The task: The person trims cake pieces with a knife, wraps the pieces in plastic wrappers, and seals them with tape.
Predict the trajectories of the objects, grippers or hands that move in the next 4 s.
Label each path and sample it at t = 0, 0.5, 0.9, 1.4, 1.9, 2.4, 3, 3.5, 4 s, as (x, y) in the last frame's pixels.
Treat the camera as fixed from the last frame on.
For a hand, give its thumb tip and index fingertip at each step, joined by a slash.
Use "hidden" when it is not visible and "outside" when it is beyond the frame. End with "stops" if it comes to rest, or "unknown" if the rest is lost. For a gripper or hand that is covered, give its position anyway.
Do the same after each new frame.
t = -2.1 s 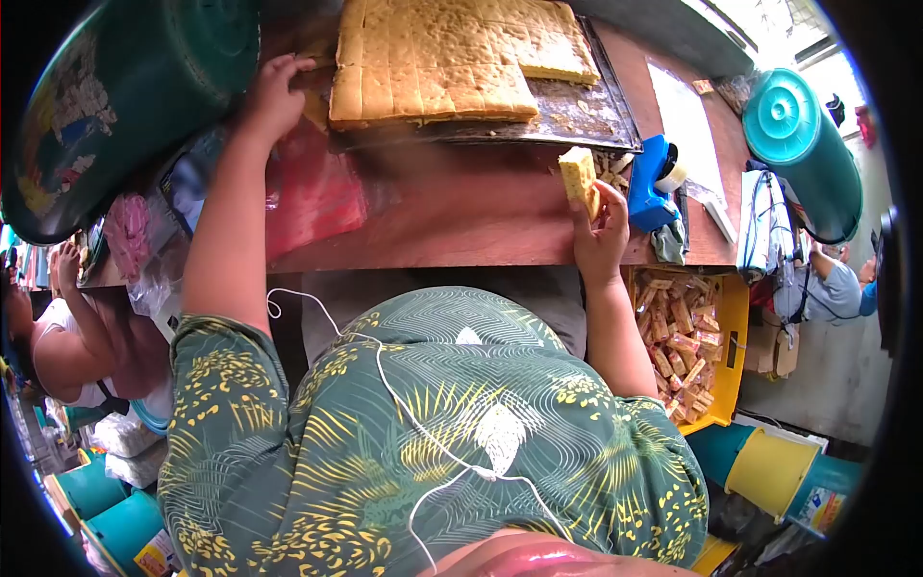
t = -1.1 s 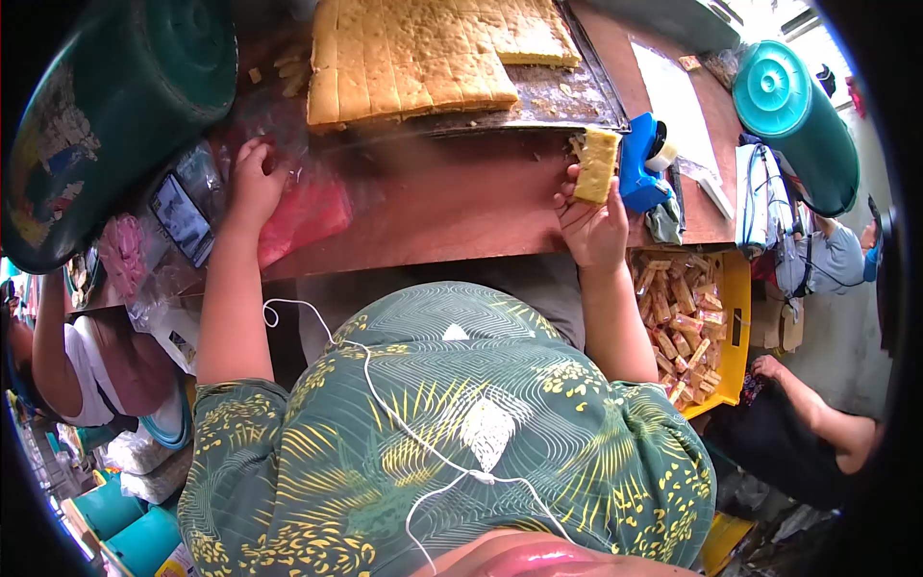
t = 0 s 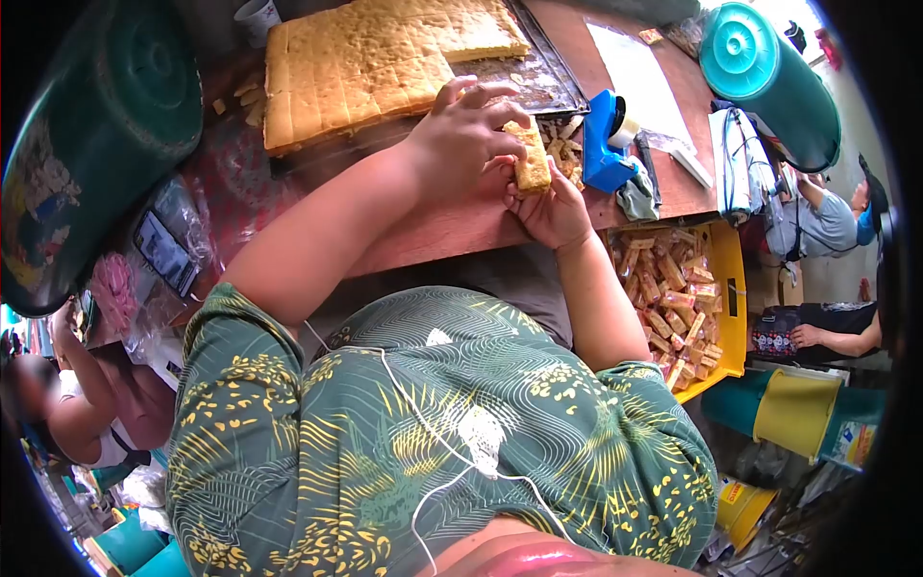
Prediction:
left hand: (502, 161)/(516, 157) (505, 163)/(514, 159) (504, 151)/(509, 149) (567, 125)/(573, 126) (553, 128)/(566, 130) (524, 113)/(531, 111) (515, 108)/(513, 109) (503, 80)/(499, 85) (484, 118)/(479, 102)

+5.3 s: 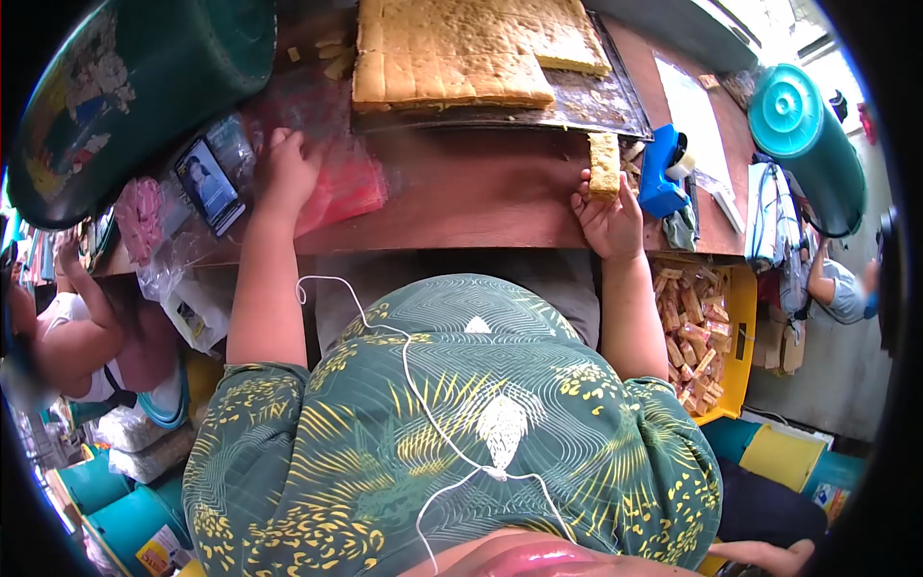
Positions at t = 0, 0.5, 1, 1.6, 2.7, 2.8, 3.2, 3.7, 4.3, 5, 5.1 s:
rectangular yellow cake piece: (604, 166) (601, 165) (580, 169) (520, 180) (495, 180) (495, 180) (495, 180) (495, 180) (503, 186) (493, 192) (493, 192)
clear plastic wrapper with red print: (320, 144) (458, 133) (472, 173) (471, 186) (488, 196) (489, 194) (491, 179) (494, 173) (506, 180) (494, 181) (494, 181)
left hand: (318, 146)/(304, 142) (474, 174)/(462, 169) (450, 218)/(441, 176) (434, 180)/(435, 174) (479, 155)/(479, 99) (481, 144)/(487, 91) (466, 131)/(471, 115) (471, 128)/(476, 113) (495, 179)/(518, 129) (448, 167)/(450, 159) (448, 168)/(452, 157)
right hand: (625, 176)/(599, 164) (620, 174)/(596, 160) (572, 200)/(592, 140) (515, 199)/(524, 151) (516, 264)/(504, 235) (520, 257)/(510, 240) (528, 236)/(527, 227) (535, 211)/(538, 200) (518, 189)/(523, 167) (537, 185)/(533, 169) (533, 187)/(535, 154)

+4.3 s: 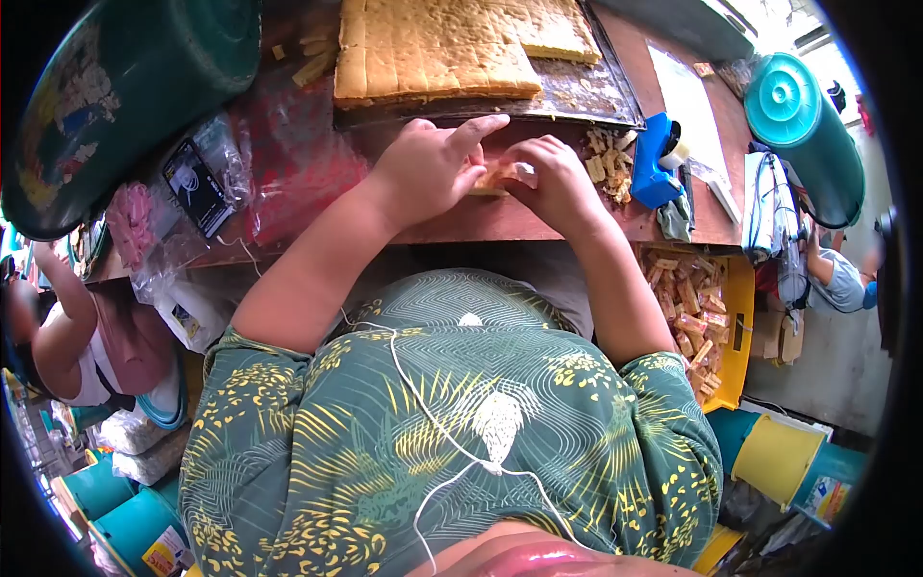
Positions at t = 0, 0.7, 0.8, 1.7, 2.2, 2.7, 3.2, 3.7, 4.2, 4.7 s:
rectangular yellow cake piece: (487, 179) (479, 185) (479, 185) (477, 185) (476, 188) (475, 192) (477, 185) (502, 185) (500, 194) (500, 197)
clear plastic wrapper with red print: (490, 173) (480, 174) (479, 174) (476, 177) (476, 187) (475, 192) (478, 185) (503, 185) (501, 194) (501, 197)
left hand: (479, 172)/(501, 120) (432, 162)/(434, 153) (432, 162)/(436, 151) (443, 178)/(449, 166) (425, 178)/(415, 176) (424, 200)/(426, 192) (440, 202)/(432, 178) (480, 184)/(494, 152) (502, 229)/(500, 164) (501, 224)/(501, 165)
right hand: (504, 182)/(508, 159) (525, 177)/(521, 160) (520, 179)/(521, 145) (511, 184)/(512, 173) (525, 182)/(532, 178) (527, 197)/(519, 188) (514, 210)/(516, 190) (521, 218)/(517, 196) (669, 177)/(673, 169) (670, 191)/(672, 204)

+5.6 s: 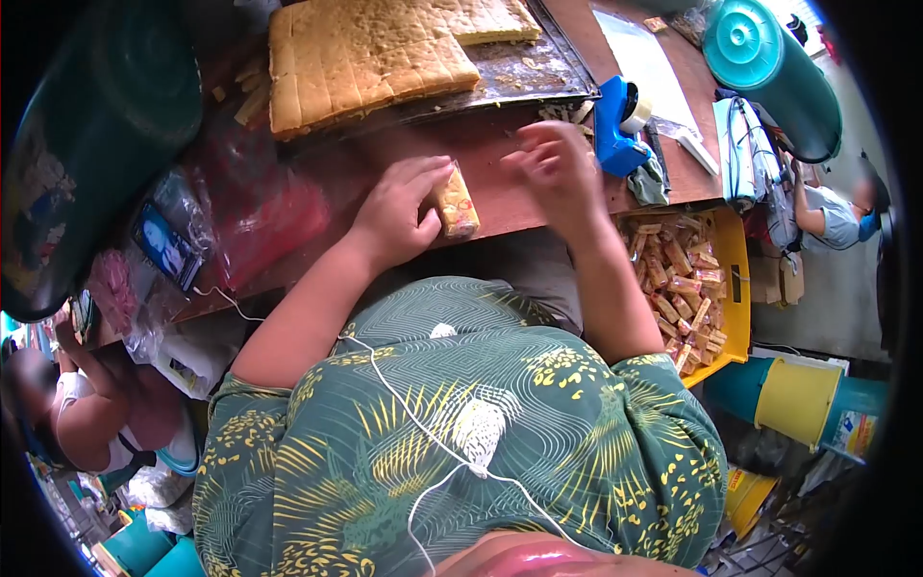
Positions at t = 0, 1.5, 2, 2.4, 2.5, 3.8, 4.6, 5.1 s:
rectangular yellow cake piece: hidden (490, 30) (490, 30) (490, 30) (490, 30) (490, 30) (490, 30) (480, 55)
left hand: (430, 209)/(447, 169) (462, 234)/(446, 196) (267, 167)/(249, 159) (266, 176)/(254, 180) (267, 176)/(256, 183) (268, 182)/(256, 187) (276, 179)/(253, 173) (271, 180)/(250, 175)
right hand: (523, 156)/(537, 131) (472, 226)/(491, 200) (694, 167)/(702, 159) (478, 85)/(481, 58) (467, 84)/(466, 52) (514, 89)/(524, 84) (485, 85)/(493, 53) (505, 72)/(506, 30)

